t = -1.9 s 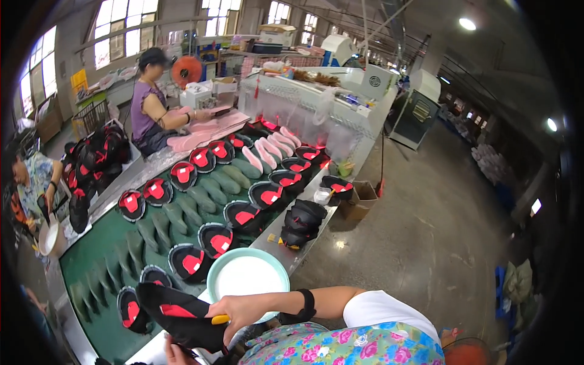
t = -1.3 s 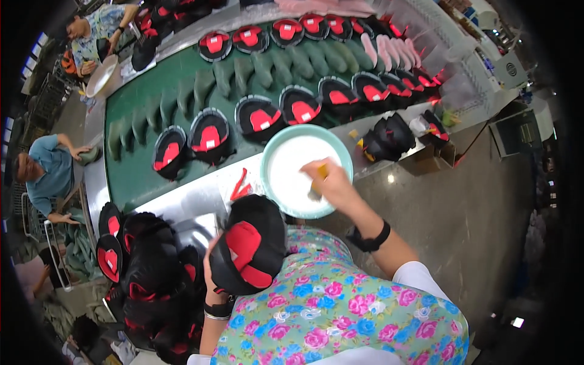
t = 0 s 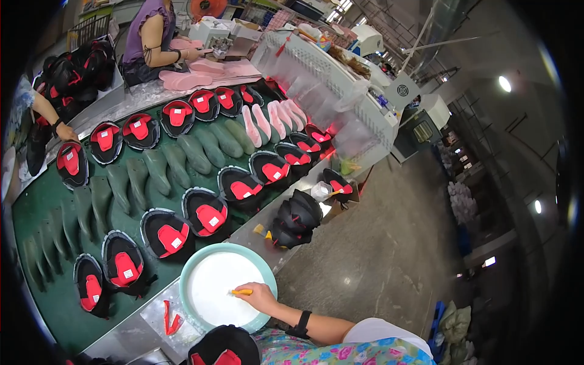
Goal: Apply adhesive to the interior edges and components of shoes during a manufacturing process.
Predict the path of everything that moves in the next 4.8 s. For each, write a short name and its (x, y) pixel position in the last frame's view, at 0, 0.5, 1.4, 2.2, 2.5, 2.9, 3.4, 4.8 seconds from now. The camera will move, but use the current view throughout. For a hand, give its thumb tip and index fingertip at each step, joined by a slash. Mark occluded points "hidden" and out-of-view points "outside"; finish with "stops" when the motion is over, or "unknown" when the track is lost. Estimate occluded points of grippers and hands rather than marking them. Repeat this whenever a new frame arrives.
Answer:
yellow-handled glue brush: (241, 292) (244, 290) (240, 312) (239, 334) (207, 331) outside (188, 341) (141, 338)
black shoe upper with red lining: (224, 349) (208, 364) (227, 359) outside outside outside outside (68, 301)
left hand: (204, 340)/(195, 327) outside outside/(201, 352) outside/(168, 356) outside outside outside unknown
right hand: (237, 295)/(238, 290) (242, 293)/(243, 287) (246, 312)/(245, 306) (237, 335)/(239, 329) (208, 338)/(206, 331) outside (180, 338)/(187, 334) (135, 343)/(142, 341)

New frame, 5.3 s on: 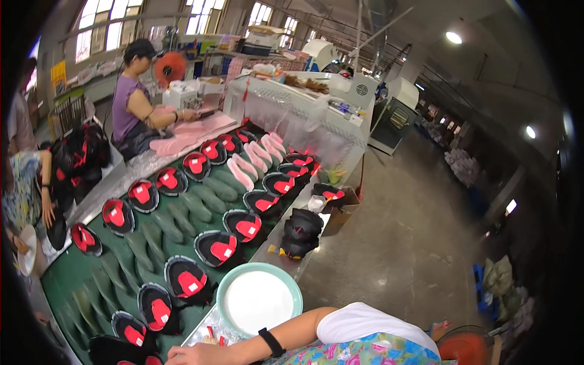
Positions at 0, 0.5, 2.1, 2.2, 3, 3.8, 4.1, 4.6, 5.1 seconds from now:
yellow-handled glue brush: hidden hidden (285, 311) (280, 311) (280, 317) (303, 326) (268, 313) (250, 364) (264, 316)
black shoe upper with red lining: (123, 353) hidden outside outside (287, 352) (258, 354) outside outside outside
left hand: outside outside/(210, 351) outside outside outside/(266, 358) outside/(236, 363) outside outside outside
right hand: outside (300, 356)/(287, 356) (287, 308)/(287, 305) (280, 310)/(280, 306) (285, 319)/(276, 314) (302, 327)/(302, 325) (267, 317)/(265, 314) outside/(251, 364) (261, 312)/(261, 312)

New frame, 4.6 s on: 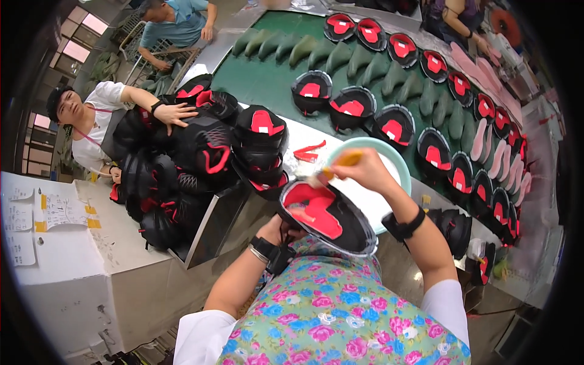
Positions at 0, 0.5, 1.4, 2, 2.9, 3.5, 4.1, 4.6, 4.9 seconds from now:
yellow-handled glue brush: (336, 168) (393, 177) (330, 139) (324, 177) (278, 186) (284, 184) (282, 183) (277, 189) (288, 198)
black shoe upper with red lining: (326, 217) (235, 139) (281, 87) stops
glue-stained silver sheet: (307, 153) (307, 153) (307, 153) (307, 153) (307, 153) (303, 155) (302, 156) (293, 167) (301, 160)
left hand: (297, 212)/(306, 217) (208, 155)/(217, 147) (269, 99)/(268, 101) (269, 194)/(272, 181) (216, 170)/(221, 163) (213, 163)/(219, 160) (274, 185)/(280, 178) (267, 200)/(268, 201) (267, 179)/(262, 175)
right hand: (333, 171)/(335, 170) (397, 171)/(396, 173) (334, 127)/(328, 133) (314, 166)/(310, 168) (268, 180)/(269, 173) (272, 178)/(274, 175) (280, 181)/(279, 173) (276, 191)/(276, 181) (286, 201)/(288, 193)

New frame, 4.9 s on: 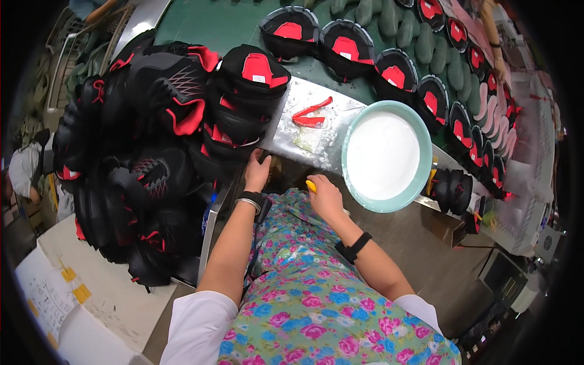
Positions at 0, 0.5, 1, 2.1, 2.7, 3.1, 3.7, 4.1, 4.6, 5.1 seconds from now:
yellow-handled glue brush: (312, 186) (313, 192) (321, 200) (328, 200) (327, 198) (313, 198) (305, 199) (323, 208) (336, 215) (332, 209)
glue-stained silver sheet: (308, 125) (309, 141) (321, 132) (315, 140) (315, 138) (316, 138) (308, 139) (296, 134) (294, 124) (317, 130)
left hand: (270, 158)/(260, 150) (273, 169)/(271, 157) (313, 178)/(318, 150) (296, 149)/(306, 134) (298, 144)/(309, 132) (289, 154)/(286, 150) (271, 160)/(269, 155) (260, 164)/(253, 153) (264, 154)/(259, 152) (298, 169)/(298, 165)
right hand: (311, 190)/(310, 178) (311, 195)/(312, 182) (309, 197)/(314, 191) (319, 196)/(320, 198) (319, 194)/(321, 196) (308, 199)/(311, 195) (300, 199)/(303, 196) (318, 208)/(319, 205) (329, 215)/(330, 211) (325, 210)/(329, 207)

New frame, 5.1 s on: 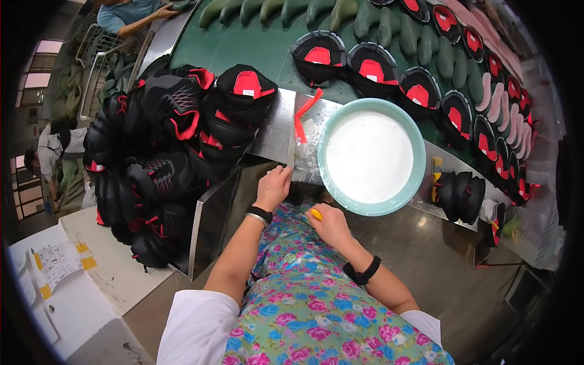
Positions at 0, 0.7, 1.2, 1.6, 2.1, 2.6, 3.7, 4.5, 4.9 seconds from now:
yellow-handled glue brush: (316, 214) (317, 208) (311, 211) (307, 208) (306, 212) (304, 213) (277, 169) (243, 57) (196, 70)
black shoe upper with red lining: (245, 87) (245, 87) (245, 87) (245, 87) (245, 87) (245, 87) (245, 87) (229, 48) (186, 83)
glue-stained silver sheet: (307, 137) (287, 127) stops
red fabric strip: (304, 112) (304, 112) (286, 92) (278, 126) (269, 130) (272, 128) (266, 135) stops
left hand: (288, 175)/(288, 171) (256, 167)/(255, 160) (281, 116)/(280, 114) (268, 149)/(267, 147) (274, 152)/(270, 150) (275, 152)/(279, 141) (225, 121)/(224, 113) (223, 114)/(219, 96) (189, 108)/(172, 81)
right hand: (308, 215)/(313, 212) (308, 209)/(313, 206) (303, 209)/(307, 209) (299, 207)/(303, 207) (298, 212)/(304, 211) (297, 213)/(302, 213) (273, 169)/(275, 163) (228, 68)/(242, 63) (177, 81)/(200, 83)

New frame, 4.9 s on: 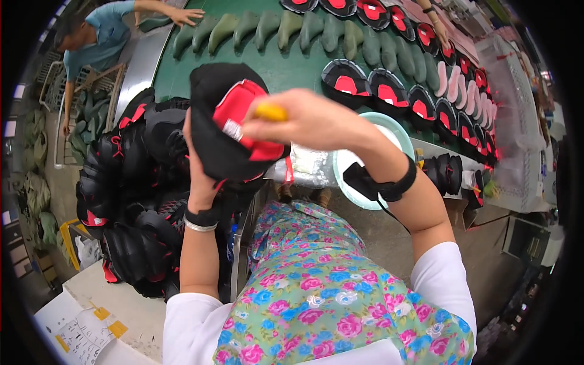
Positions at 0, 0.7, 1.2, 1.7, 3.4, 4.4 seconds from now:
yellow-handled glue brush: (270, 112) (386, 173) (385, 192) (387, 171) (410, 158) (413, 160)
black shoe upper with red lining: (235, 121) (338, 227) (334, 228) (327, 226) (330, 178) (313, 72)
left hand: (232, 148)/(201, 115) (309, 239)/(290, 194) (317, 240)/(316, 209) (301, 237)/(297, 211) (299, 168)/(306, 165) (295, 89)/(296, 81)
right hand: (254, 128)/(268, 125) (370, 198)/(377, 180) (376, 199)/(378, 194) (384, 172)/(387, 169) (406, 164)/(406, 159) (418, 151)/(418, 158)

